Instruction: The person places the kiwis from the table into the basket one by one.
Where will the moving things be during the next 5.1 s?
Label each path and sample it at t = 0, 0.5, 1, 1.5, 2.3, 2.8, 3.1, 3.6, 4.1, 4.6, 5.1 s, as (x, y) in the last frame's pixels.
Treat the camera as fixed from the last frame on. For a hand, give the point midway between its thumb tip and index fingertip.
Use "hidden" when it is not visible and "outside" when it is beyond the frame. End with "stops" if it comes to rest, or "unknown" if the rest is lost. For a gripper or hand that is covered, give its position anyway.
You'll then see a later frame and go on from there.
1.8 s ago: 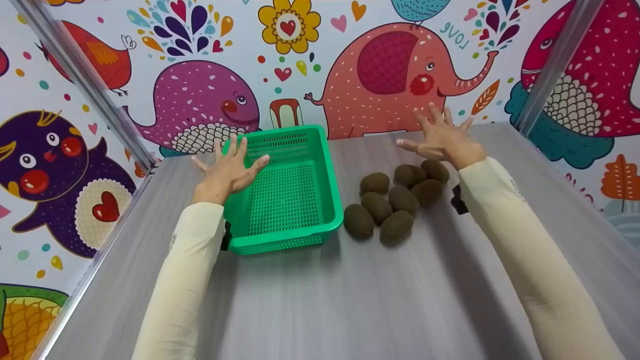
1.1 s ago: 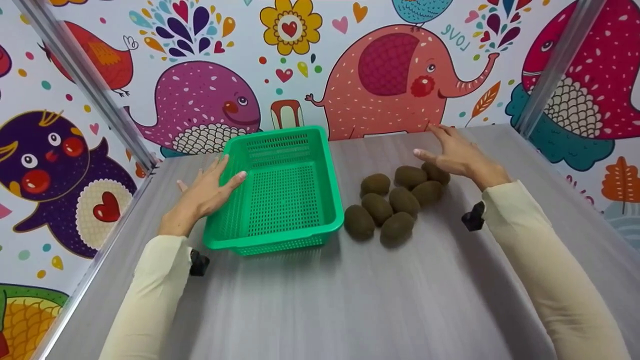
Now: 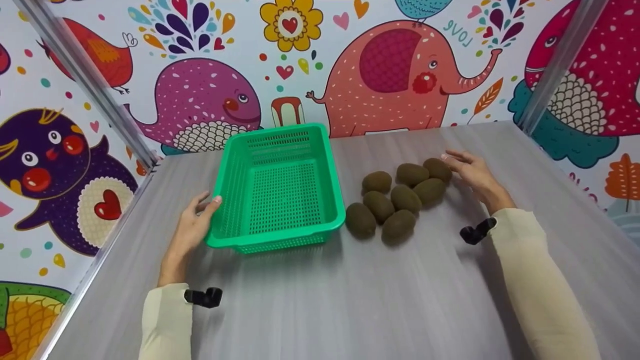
brown kiwi: (437, 170) (437, 170) (436, 169) (436, 169) (437, 156) (420, 147) (406, 141) (384, 130) (351, 133) (320, 137) (301, 142)
left hand: (212, 198) (214, 208) (216, 208) (217, 208) (216, 206) (217, 213) stops
right hand: (443, 157) (439, 166) (438, 168) (439, 172) (442, 157) (425, 147) (410, 140) (388, 130) (357, 132) (326, 138) (310, 142)

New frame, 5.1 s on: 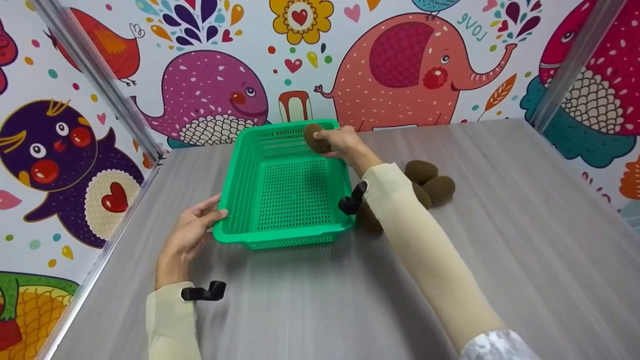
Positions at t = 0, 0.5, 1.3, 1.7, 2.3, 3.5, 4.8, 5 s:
brown kiwi: (317, 138) (306, 144) (311, 157) (292, 167) stops
right hand: (319, 138) (313, 144) (314, 159) (311, 158) (311, 151) (353, 146) (420, 150) (424, 150)

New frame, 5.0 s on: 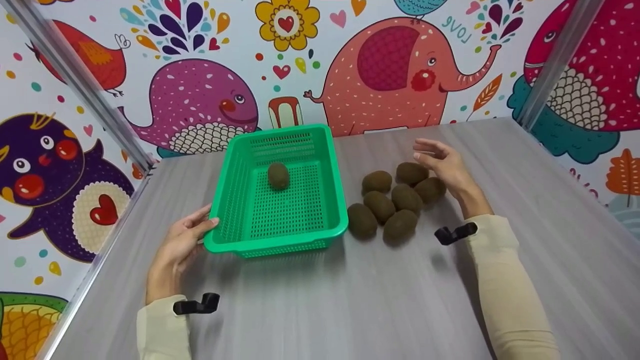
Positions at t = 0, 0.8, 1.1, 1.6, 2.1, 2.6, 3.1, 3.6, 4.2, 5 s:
brown kiwi: (411, 173) (411, 173) (410, 173) (408, 173) (408, 168) (405, 159) (397, 148) (380, 148) (352, 147) (318, 147)
right hand: (414, 152) (412, 163) (411, 166) (407, 175) (407, 171) (404, 162) (392, 147) (375, 147) (348, 148) (313, 145)

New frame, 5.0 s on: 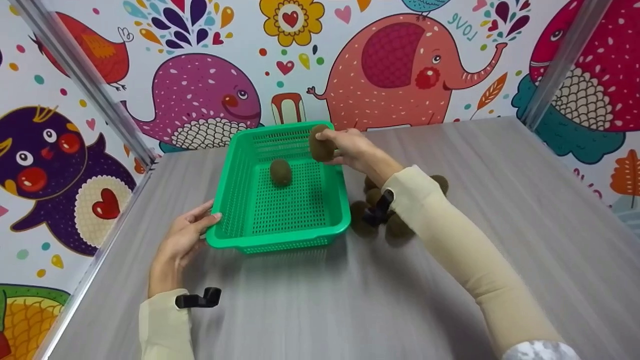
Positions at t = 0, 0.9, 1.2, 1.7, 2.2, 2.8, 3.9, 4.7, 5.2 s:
brown kiwi: (321, 143) (304, 145) (301, 152) (301, 158) (298, 173) stops
right hand: (316, 141) (302, 143) (302, 148) (305, 155) (309, 159) (297, 155) (319, 144) (378, 147) (400, 152)

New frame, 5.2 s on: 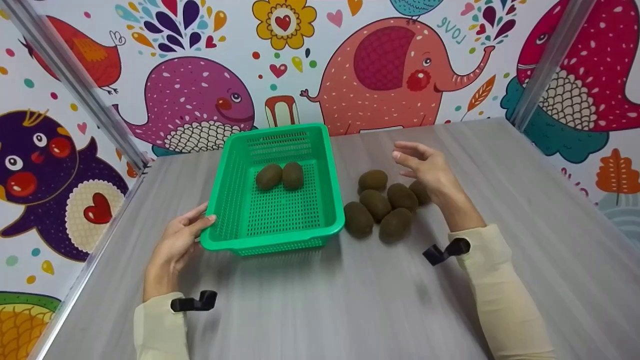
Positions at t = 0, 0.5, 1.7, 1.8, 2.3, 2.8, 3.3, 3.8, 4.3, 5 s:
brown kiwi: (421, 192) (421, 192) (421, 192) (421, 192) (421, 192) (424, 189) (423, 188) (425, 180) (421, 172) (408, 167)
right hand: (392, 153) (412, 153) (436, 169) (435, 171) (432, 181) (434, 184) (429, 188) (427, 177) (422, 168) (411, 163)

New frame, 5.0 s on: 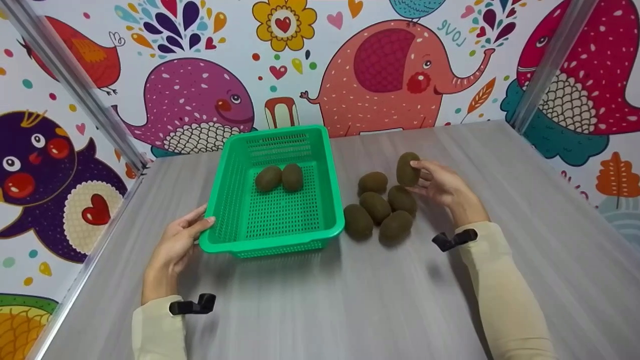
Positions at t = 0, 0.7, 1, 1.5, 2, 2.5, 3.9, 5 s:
brown kiwi: (408, 170) (389, 156) (377, 146) (355, 133) (332, 131) (312, 136) (300, 155) (308, 165)
right hand: (411, 165) (391, 152) (379, 140) (353, 128) (330, 125) (310, 131) (303, 150) (295, 155)

